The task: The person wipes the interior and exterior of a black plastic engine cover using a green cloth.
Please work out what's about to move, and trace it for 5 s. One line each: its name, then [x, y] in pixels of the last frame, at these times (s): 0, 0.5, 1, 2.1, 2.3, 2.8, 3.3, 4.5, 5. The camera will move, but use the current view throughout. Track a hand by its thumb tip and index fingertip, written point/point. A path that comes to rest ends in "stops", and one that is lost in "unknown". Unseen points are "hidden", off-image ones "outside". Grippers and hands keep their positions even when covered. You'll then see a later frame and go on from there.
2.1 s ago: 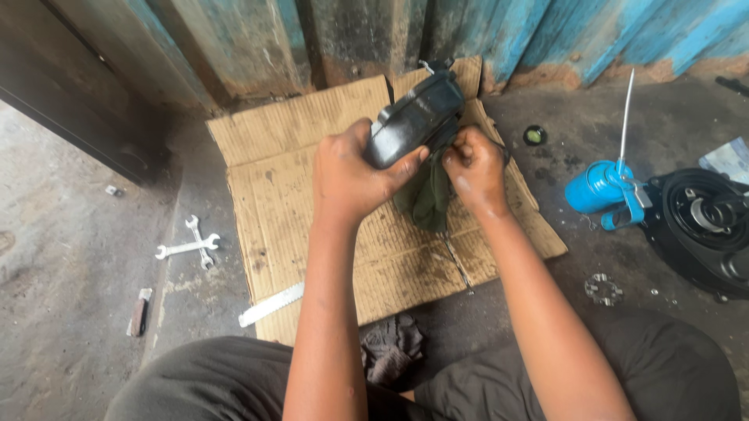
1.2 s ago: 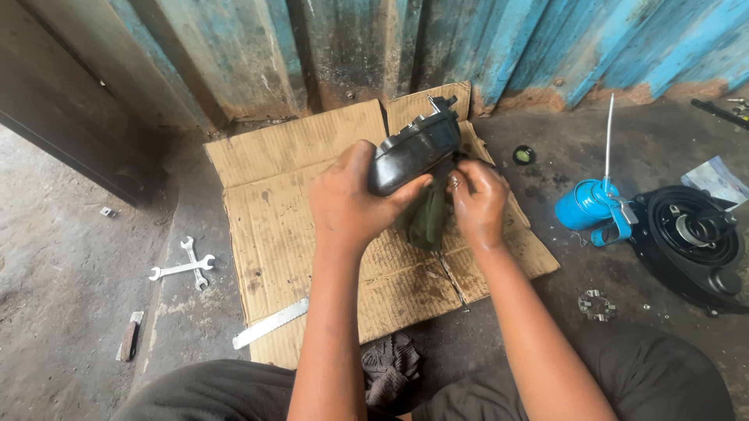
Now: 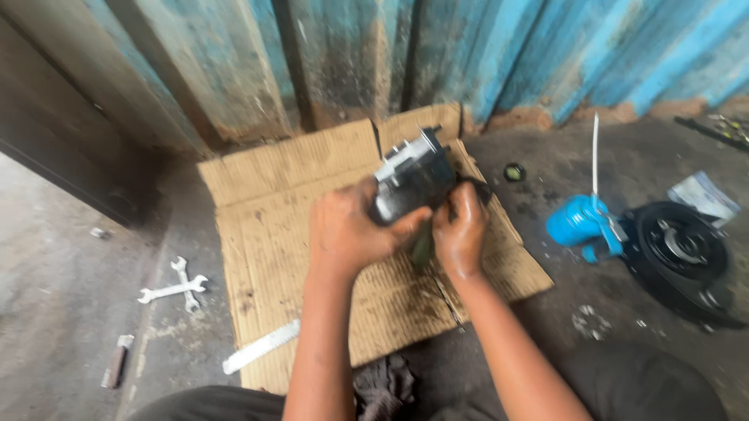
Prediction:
black plastic engine fan cover: [413, 179] [399, 172] [387, 175] [374, 173] [380, 174] [386, 184] [369, 208] [410, 216] [420, 203]
green cloth: [421, 243] [424, 217] [411, 227] [396, 255] [394, 252] [408, 266] [427, 274] [467, 269] [439, 255]
left hand: [429, 213]/[378, 207] [408, 200]/[359, 203] [399, 197]/[346, 207] [382, 193]/[340, 202] [387, 197]/[346, 202] [393, 206]/[353, 210] [371, 237]/[321, 206] [394, 204]/[362, 190] [429, 217]/[387, 202]
right hand: [446, 200]/[453, 201] [449, 192]/[448, 193] [442, 197]/[426, 198] [408, 222]/[403, 220] [410, 218]/[405, 205] [421, 224]/[403, 209] [438, 238]/[430, 220] [492, 243]/[472, 204] [452, 224]/[469, 196]

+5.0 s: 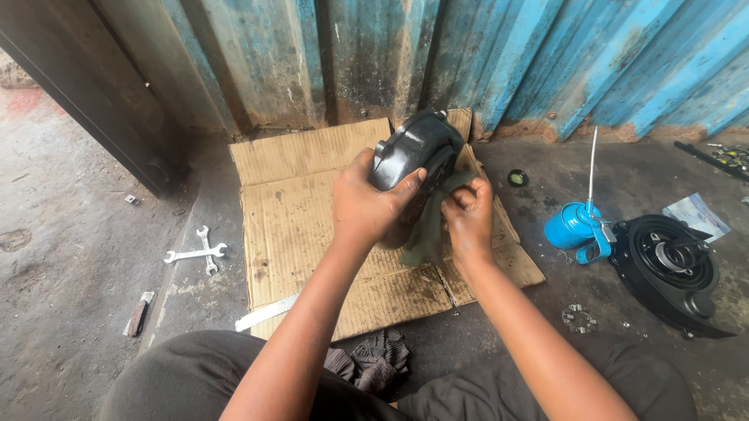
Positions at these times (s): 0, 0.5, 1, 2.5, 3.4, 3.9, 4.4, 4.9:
black plastic engine fan cover: [417, 164] [429, 168] [433, 172] [419, 170] stops
green cloth: [429, 228] [424, 239] [430, 242] [415, 239] [421, 227] [417, 232] stops
left hand: [423, 174]/[390, 163] [435, 194]/[410, 185] [443, 203]/[414, 197] [407, 167]/[388, 190] [404, 164]/[383, 188] [403, 164]/[383, 190] [407, 167]/[386, 195] [403, 169]/[389, 192]
right hand: [443, 202]/[460, 179] [445, 206]/[471, 178] [443, 202]/[463, 176] [420, 218]/[441, 186] [433, 215]/[450, 197] [426, 215]/[451, 183] [424, 211]/[445, 173] [429, 213]/[454, 163]

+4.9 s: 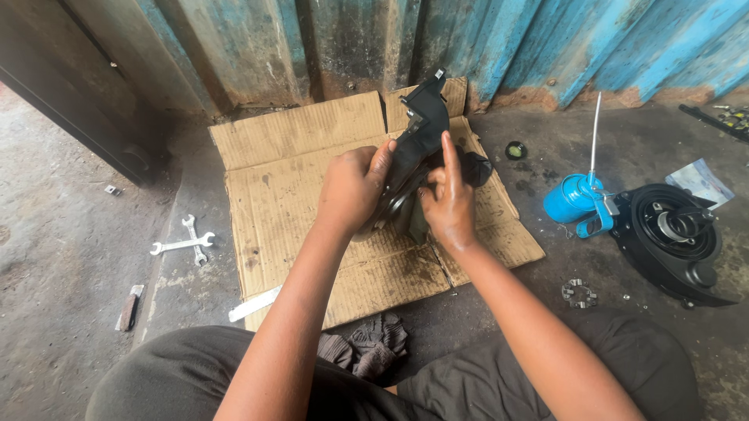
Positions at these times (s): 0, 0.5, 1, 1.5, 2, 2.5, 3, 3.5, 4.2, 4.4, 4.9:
black plastic engine fan cover: [415, 147] [410, 152] [413, 151] [415, 148] [406, 149] [412, 144] [412, 141] [415, 141] [399, 142] [382, 140] [386, 142]
green cloth: [414, 218] [418, 209] [397, 225] [397, 227] [395, 227] [397, 228] [397, 225] [398, 230] [403, 217] [420, 208] [410, 217]
left hand: [394, 144]/[380, 170] [392, 141]/[379, 162] [395, 142]/[380, 167] [397, 144]/[382, 173] [382, 146]/[375, 173] [392, 152]/[382, 184] [388, 152]/[385, 177] [390, 152]/[383, 182] [363, 137]/[351, 171] [336, 127]/[337, 161] [344, 129]/[343, 164]
right hand: [424, 190]/[450, 135] [434, 187]/[469, 144] [407, 207]/[407, 207] [403, 207]/[416, 181] [398, 207]/[420, 167] [405, 198]/[422, 176] [408, 201]/[426, 180] [409, 200]/[425, 183] [418, 194]/[433, 178] [443, 179]/[446, 169] [415, 191]/[425, 175]

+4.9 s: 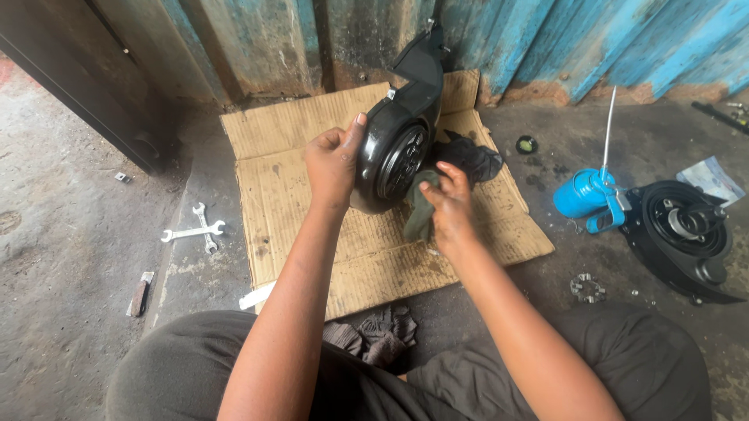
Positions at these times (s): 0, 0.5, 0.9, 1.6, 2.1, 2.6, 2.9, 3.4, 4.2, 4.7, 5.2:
black plastic engine fan cover: [400, 131] [406, 132] [419, 133] [433, 137] [427, 135] [438, 138] [441, 136] [439, 136] [434, 130] stops
green cloth: [420, 207] [404, 218] [403, 224] [410, 230] [400, 225] [406, 228] [409, 228] [414, 230] [416, 223] stops
left hand: [360, 117]/[357, 152] [373, 124]/[367, 157] [393, 132]/[379, 164] [407, 137]/[390, 167] [405, 136]/[389, 169] [416, 154]/[398, 182] [418, 157]/[403, 185] [418, 153]/[405, 183] [415, 150]/[408, 177] [406, 147]/[401, 176] [408, 146]/[404, 175]
right hand: [426, 181]/[436, 165] [421, 199]/[426, 178] [424, 202]/[428, 182] [428, 204]/[437, 186] [422, 208]/[434, 183] [421, 202]/[419, 193] [423, 197]/[429, 177] [422, 199]/[430, 185] [428, 186]/[420, 185] [423, 191]/[433, 184] [422, 195]/[430, 180]

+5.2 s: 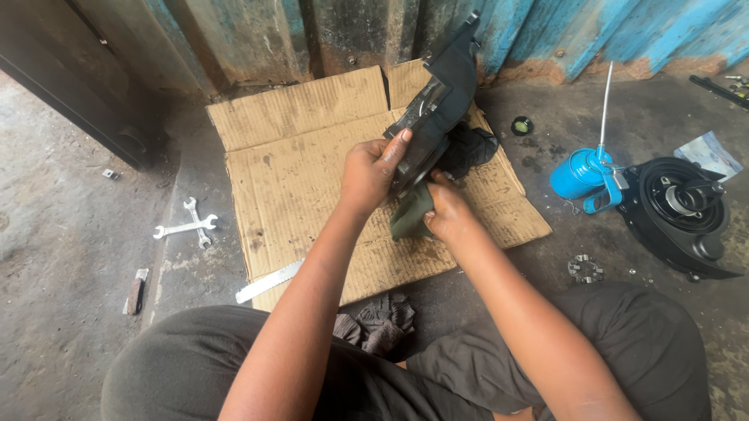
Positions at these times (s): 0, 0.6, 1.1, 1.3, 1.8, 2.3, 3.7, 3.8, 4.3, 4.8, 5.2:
black plastic engine fan cover: [433, 115] [434, 113] [401, 138] [390, 136] [389, 185] [406, 191] [395, 169] [398, 163] stops
green cloth: [411, 212] [419, 205] [461, 181] [464, 171] [503, 150] [516, 144] [545, 161] [536, 166] [481, 169] [473, 167] [431, 193]
left hand: [405, 133]/[402, 163] [405, 127]/[404, 153] [325, 114]/[345, 149] [312, 122]/[327, 162] [322, 200]/[348, 232] [332, 191]/[348, 223] [347, 138]/[328, 143] [352, 138]/[340, 139] [408, 133]/[413, 100] [396, 147]/[400, 64] [407, 160]/[444, 108]
right hand: [422, 183]/[430, 166] [440, 173]/[445, 164] [492, 156]/[478, 151] [498, 153]/[486, 148] [547, 135]/[523, 120] [572, 128]/[544, 111] [505, 126]/[517, 113] [493, 128]/[508, 115] [473, 141]/[487, 120] [582, 142]/[591, 134] [464, 164]/[447, 154]

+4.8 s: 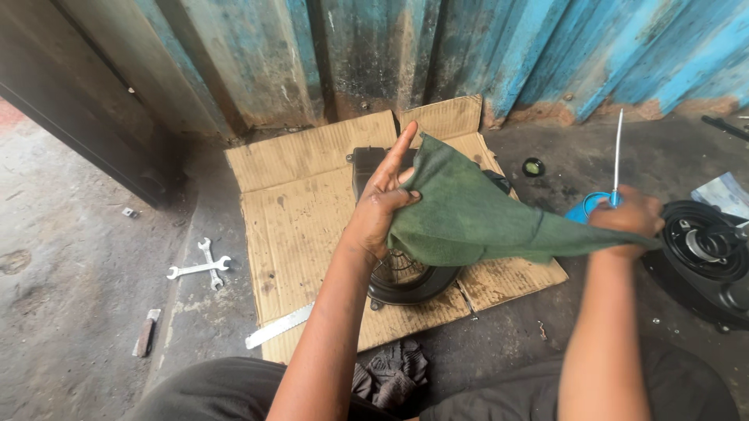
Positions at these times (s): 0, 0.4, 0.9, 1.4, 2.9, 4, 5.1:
green cloth: [486, 216] [446, 249] [453, 243] [507, 232] [508, 224] [494, 257] [483, 257]
left hand: [411, 204]/[416, 124] [422, 217]/[459, 165] [434, 213]/[450, 186] [433, 238]/[436, 233] [449, 243]/[443, 247] [389, 263]/[408, 265] [387, 361]/[442, 326]
right hand: [594, 191]/[602, 182] [478, 217]/[460, 203] [481, 199]/[478, 185] [576, 166]/[583, 158] [587, 167]/[594, 172] [468, 206]/[469, 196] [461, 209]/[461, 194]

